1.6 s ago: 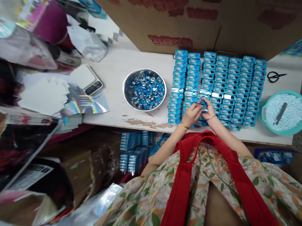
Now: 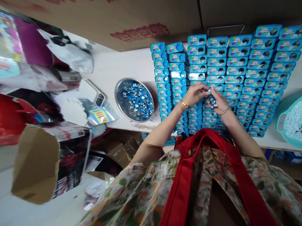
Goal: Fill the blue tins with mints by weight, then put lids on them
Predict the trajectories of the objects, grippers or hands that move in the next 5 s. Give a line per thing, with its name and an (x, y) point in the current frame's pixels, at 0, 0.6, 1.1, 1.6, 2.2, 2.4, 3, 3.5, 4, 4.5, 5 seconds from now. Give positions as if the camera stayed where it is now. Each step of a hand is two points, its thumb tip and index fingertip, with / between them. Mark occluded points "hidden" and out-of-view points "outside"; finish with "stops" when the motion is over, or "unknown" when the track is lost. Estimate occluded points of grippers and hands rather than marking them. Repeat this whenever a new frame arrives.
handful of blue and silver lids: (212, 100) (211, 96) (210, 96) (211, 92) (212, 88) (212, 91) (209, 89) (209, 87) (211, 82) (213, 83) (215, 79)
left hand: (210, 92)/(209, 90) (197, 77)/(198, 77) (198, 76)/(197, 75) (208, 82)/(207, 78) (201, 68)/(196, 68) (205, 71)/(202, 69) (200, 60)/(199, 63) (203, 61)/(200, 61) (198, 54)/(197, 54) (203, 58)/(203, 54) (204, 58)/(203, 58)
right hand: (211, 83)/(208, 91) (212, 77)/(207, 86) (210, 77)/(206, 86) (213, 74)/(206, 84) (220, 67)/(206, 81) (220, 68)/(206, 84) (218, 66)/(203, 80) (215, 63)/(203, 79) (211, 67)/(205, 72) (212, 67)/(210, 65) (214, 62)/(213, 69)

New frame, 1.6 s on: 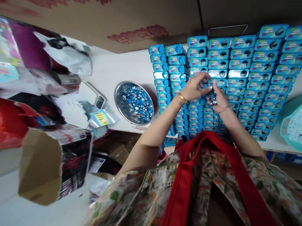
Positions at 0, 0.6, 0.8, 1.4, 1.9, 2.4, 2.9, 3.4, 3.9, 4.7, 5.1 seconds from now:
handful of blue and silver lids: (212, 96) (214, 92) (213, 96) (211, 93) (211, 91) (213, 86) (215, 87) (217, 82) (217, 84) (226, 83) (225, 87)
round blue lid: hidden hidden hidden hidden hidden hidden hidden (202, 56) (203, 51) (204, 43) (204, 43)
left hand: (209, 85)/(209, 81) (202, 71)/(197, 70) (207, 74)/(204, 72) (201, 63)/(201, 65) (205, 64)/(201, 63) (200, 56)/(198, 57) (205, 61)/(205, 56) (206, 61)/(205, 61) (202, 47)/(194, 45) (226, 73)/(225, 76) (227, 72)/(226, 76)
right hand: (216, 78)/(208, 88) (222, 72)/(208, 85) (223, 72)/(208, 87) (220, 70)/(205, 83) (217, 67)/(204, 82) (212, 71)/(207, 75) (214, 71)/(211, 68) (216, 66)/(215, 72) (217, 68)/(215, 68) (232, 62)/(229, 59) (232, 66)/(222, 67)

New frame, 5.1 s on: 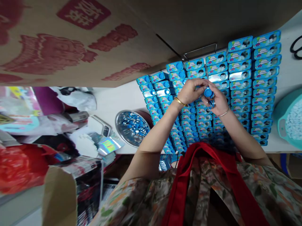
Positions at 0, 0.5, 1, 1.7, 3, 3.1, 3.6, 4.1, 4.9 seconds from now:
handful of blue and silver lids: (210, 99) (212, 98) (213, 95) (213, 98) (212, 104) (211, 105) (211, 94) (212, 99) (213, 106)
round blue lid: (208, 92) (198, 73) (195, 64) (200, 64) stops
round blue lid: hidden (210, 91) (211, 87) (212, 92) (202, 73) (202, 72) hidden hidden (203, 74)
left hand: (208, 85)/(208, 88) (202, 73)/(200, 74) (198, 65)/(194, 64) (202, 69)/(197, 71) (205, 77)/(201, 75) (203, 78)/(201, 76) (205, 76)/(202, 71) (202, 77)/(199, 69) (210, 98)/(211, 98)
right hand: (210, 79)/(203, 81) (214, 79)/(207, 88) (216, 76)/(210, 88) (212, 82)/(208, 85) (211, 88)/(208, 91) (210, 89)/(208, 92) (204, 85)/(204, 81) (200, 92)/(200, 80) (208, 91)/(210, 85)

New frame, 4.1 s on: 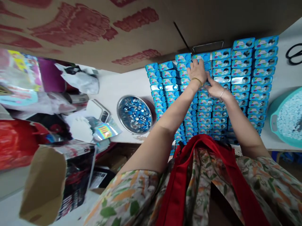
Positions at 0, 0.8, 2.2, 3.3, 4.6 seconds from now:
handful of blue and silver lids: (213, 92) (213, 99) (214, 111) (215, 108) (216, 107)
left hand: (206, 73)/(203, 65) (211, 92)/(212, 92) (213, 104)/(214, 102) (214, 102)/(215, 102) (206, 88)/(202, 87)
right hand: (202, 86)/(203, 76) (211, 84)/(212, 81) (215, 93)/(211, 102) (214, 100)/(213, 101) (218, 99)/(213, 99)

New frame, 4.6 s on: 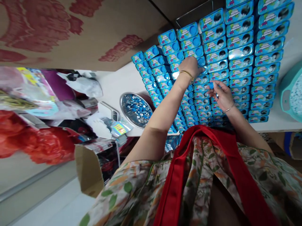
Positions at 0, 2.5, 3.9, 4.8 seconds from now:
right hand: (214, 81)/(211, 83) (223, 91)/(213, 96) (211, 102)/(211, 98) (152, 109)/(151, 104)

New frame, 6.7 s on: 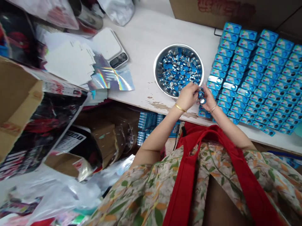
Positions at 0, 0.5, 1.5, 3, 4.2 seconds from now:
handful of blue and silver lids: (201, 97) (246, 121) (260, 118) (253, 124) (254, 130)
left hand: (195, 93)/(199, 93) (243, 120)/(247, 119) (248, 98)/(246, 96) (257, 120)/(254, 118) (246, 115)/(242, 115)
right hand: (203, 81)/(197, 88) (247, 113)/(244, 115) (266, 111)/(257, 112) (257, 112)/(249, 117) (257, 121)/(251, 124)

